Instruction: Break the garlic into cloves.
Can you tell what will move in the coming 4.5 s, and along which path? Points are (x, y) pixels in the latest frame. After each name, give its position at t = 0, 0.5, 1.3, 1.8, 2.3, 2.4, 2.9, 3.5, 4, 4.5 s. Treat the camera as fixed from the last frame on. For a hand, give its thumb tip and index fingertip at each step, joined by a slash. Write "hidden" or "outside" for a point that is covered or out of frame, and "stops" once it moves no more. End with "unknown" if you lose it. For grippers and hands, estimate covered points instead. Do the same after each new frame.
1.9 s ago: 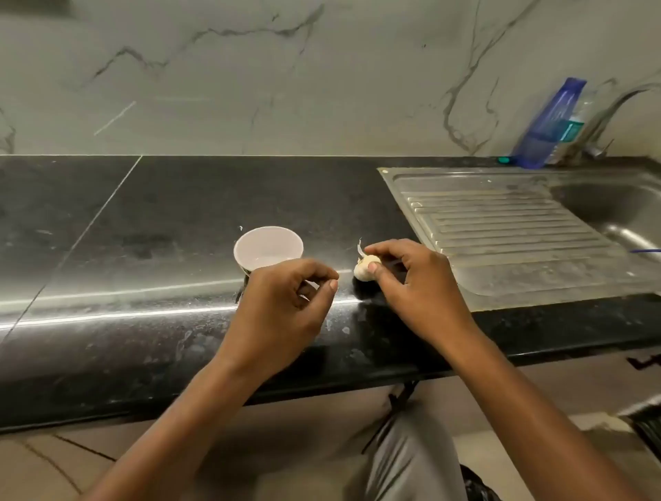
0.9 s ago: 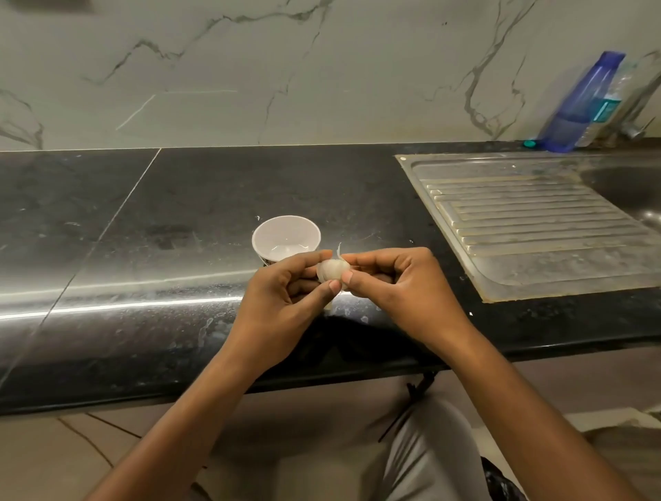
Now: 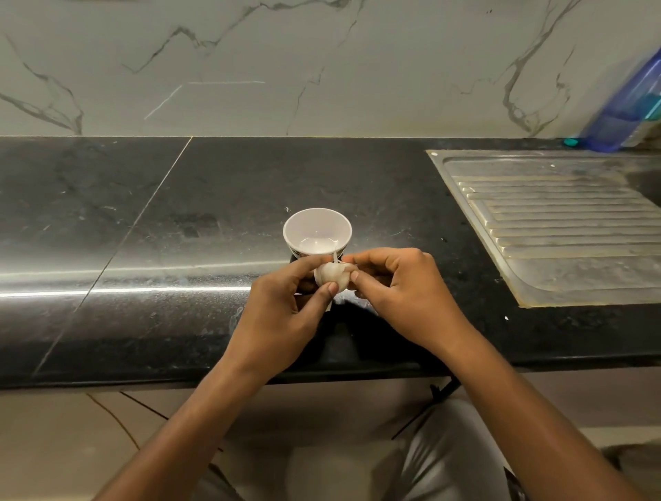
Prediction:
left hand: (335, 287)/(340, 256) (332, 293)/(336, 256) (328, 289)/(332, 257) (333, 289)/(327, 262) (325, 295)/(322, 265) (326, 295)/(322, 265) (329, 299)/(325, 268) (334, 298)/(332, 269) (335, 299)/(333, 269) (330, 292)/(331, 268)
right hand: (353, 271)/(343, 257) (352, 263)/(341, 257) (394, 250)/(392, 241) (341, 280)/(337, 267) (344, 282)/(339, 268) (346, 283)/(341, 270) (338, 293)/(338, 276) (338, 288)/(338, 274) (338, 283)/(336, 275) (354, 270)/(341, 258)

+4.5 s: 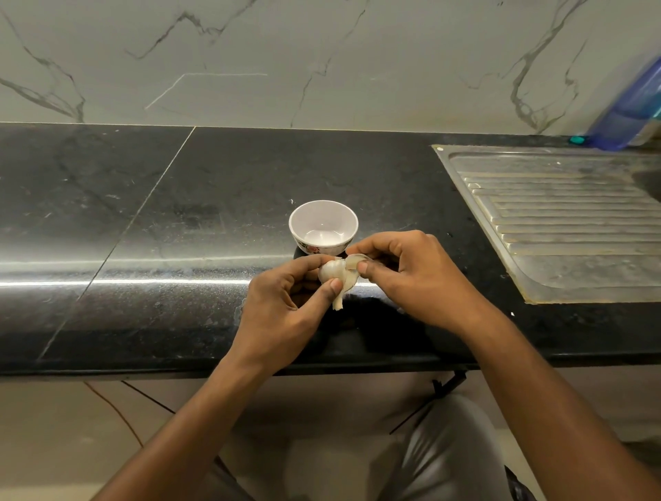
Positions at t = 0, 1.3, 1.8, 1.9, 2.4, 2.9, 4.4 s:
white garlic bulb: (338, 274) (335, 272) (330, 269) (330, 270) (294, 250) (257, 249) (275, 265)
small white bowl: (323, 226) (323, 226) (323, 226) (323, 226) (323, 226) (322, 227) (306, 213)
garlic clove with stringy tip: (356, 262) (409, 277) stops
papery garlic skin piece: hidden hidden (387, 250) (367, 259) (319, 276) (303, 304) (303, 304)
left hand: (337, 285)/(338, 260) (337, 282)/(336, 256) (330, 277)/(327, 251) (331, 278)/(327, 252) (291, 258)/(289, 242) (261, 256)/(259, 237) (277, 275)/(281, 251)
right hand: (361, 262)/(348, 251) (435, 261)/(433, 260) (388, 247)/(392, 245) (372, 258)/(374, 255) (334, 282)/(322, 263) (338, 253)/(346, 229) (292, 264)/(288, 261)

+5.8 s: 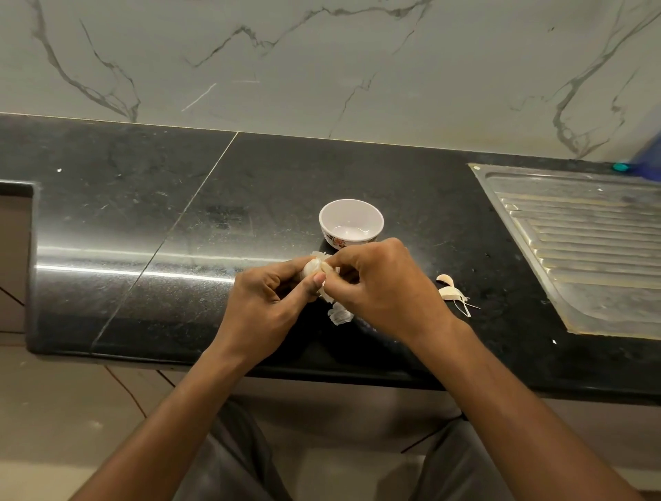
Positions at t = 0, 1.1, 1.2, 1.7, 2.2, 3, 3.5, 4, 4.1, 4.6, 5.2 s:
white garlic bulb: (319, 272) (322, 267) (324, 266) (329, 263) (329, 268) (328, 262) (328, 264) (328, 264) (327, 265) (324, 259) (329, 256)
cream garlic clove: hidden hidden hidden hidden hidden (344, 260) (364, 247) (433, 261) (432, 266) (434, 268) (437, 270)
left hand: (318, 279)/(324, 258) (325, 276)/(322, 251) (326, 272)/(325, 249) (327, 276)/(329, 250) (330, 277)/(333, 255) (328, 272)/(328, 251) (329, 271)/(329, 251) (328, 273)/(326, 248) (328, 273)/(326, 249) (320, 265)/(324, 248) (325, 264)/(330, 252)
right hand: (322, 267)/(326, 273) (439, 272)/(437, 269) (440, 267)/(436, 265) (344, 266)/(345, 258) (346, 269)/(338, 261) (345, 273)/(346, 257) (376, 246)/(360, 254) (435, 259)/(434, 254) (437, 266)/(433, 256) (375, 265)/(379, 265) (337, 265)/(341, 257)

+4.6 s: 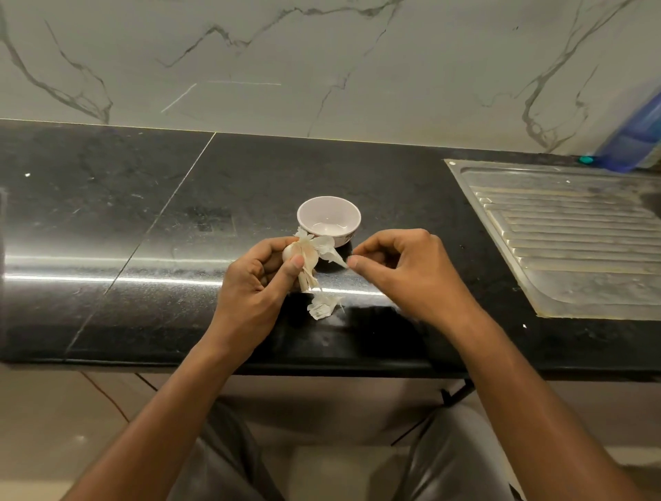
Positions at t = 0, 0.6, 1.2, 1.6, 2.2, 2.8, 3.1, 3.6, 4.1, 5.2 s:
white garlic bulb: (301, 255) (304, 251) (311, 260) (312, 254) (316, 261) (334, 258) (329, 271) (333, 272) (339, 272) (339, 272)
pale pink garlic clove: hidden hidden hidden hidden hidden (295, 259) (285, 253) (299, 257) (293, 255) (312, 269)
left hand: (297, 260)/(301, 245) (302, 259)/(306, 248) (305, 271)/(309, 257) (304, 267)/(308, 245) (296, 264)/(300, 250) (295, 260)/(300, 255) (285, 255)/(287, 249) (295, 261)/(298, 247) (298, 264)/(296, 248) (313, 279)/(310, 260)
right hand: (351, 259)/(355, 259) (313, 260)/(318, 253) (321, 266)/(317, 270) (324, 258)/(318, 251) (330, 253)/(324, 245) (344, 249)/(337, 241) (341, 266)/(338, 260) (304, 265)/(306, 255) (376, 245)/(376, 232) (332, 276)/(333, 255)

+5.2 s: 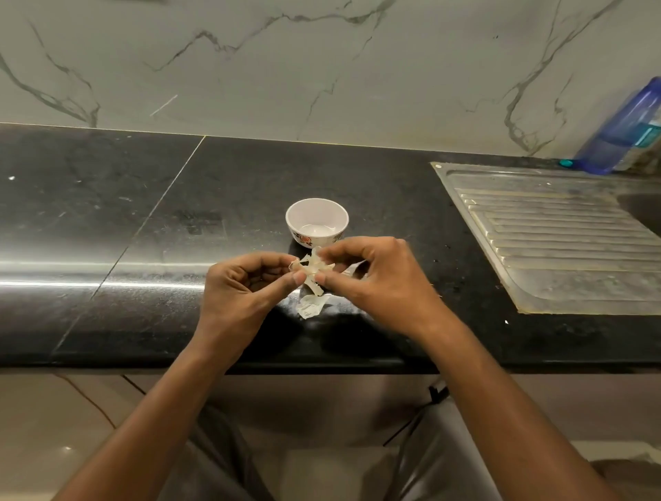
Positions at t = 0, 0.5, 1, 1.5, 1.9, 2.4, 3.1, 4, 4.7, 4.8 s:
white garlic bulb: (321, 263) (321, 263) (321, 263) (321, 263) (321, 263) (330, 269) (339, 275) (329, 279) (318, 272) (314, 276)
pale pink garlic clove: (301, 269) (303, 267) (295, 272) (312, 269) (316, 274) (317, 276) (414, 271) (426, 282) stops
left hand: (301, 279)/(298, 260) (293, 277)/(293, 260) (300, 279)/(296, 265) (299, 273)/(303, 264) (290, 268)/(294, 261) (301, 270)/(307, 271) (318, 282)/(319, 264) (322, 279)/(327, 262) (310, 265)/(319, 252) (302, 259)/(313, 259)
right hand: (320, 275)/(321, 255) (318, 265)/(317, 260) (344, 257)/(345, 252) (319, 265)/(321, 256) (328, 273)/(321, 267) (322, 283)/(319, 259) (425, 272)/(422, 263) (325, 279)/(323, 262) stops

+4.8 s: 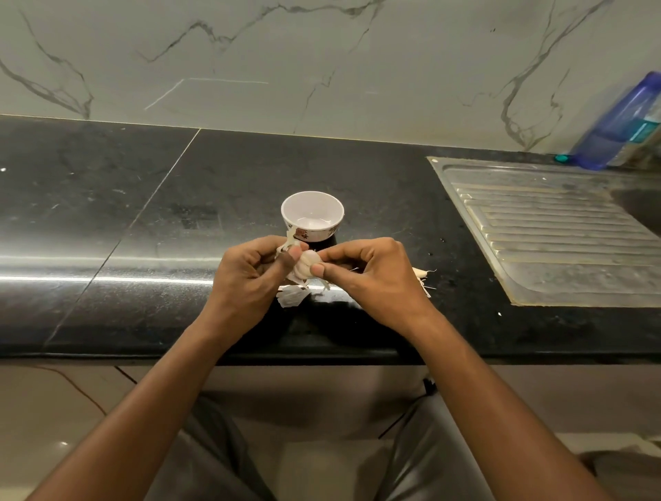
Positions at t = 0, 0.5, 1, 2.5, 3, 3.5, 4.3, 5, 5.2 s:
white garlic bulb: (306, 262) (301, 261) (297, 264) (291, 263) (288, 263) (289, 266) (289, 270) (293, 266) (295, 266)
plump white garlic clove: hidden hidden hidden (365, 238) (384, 242) (324, 255) (386, 242) (392, 257) hidden
left hand: (296, 250)/(308, 251) (286, 247)/(296, 254) (288, 244)/(294, 255) (291, 258)/(293, 247) (297, 262)/(301, 233) (307, 269)/(309, 252) (297, 259)/(298, 260) (296, 271)/(298, 247) (299, 275)/(299, 243)
right hand: (317, 268)/(317, 254) (327, 260)/(324, 250) (320, 259)/(314, 246) (366, 237)/(362, 230) (387, 241)/(381, 233) (329, 255)/(320, 246) (387, 239)/(389, 233) (399, 241)/(397, 231) (330, 268)/(327, 255)

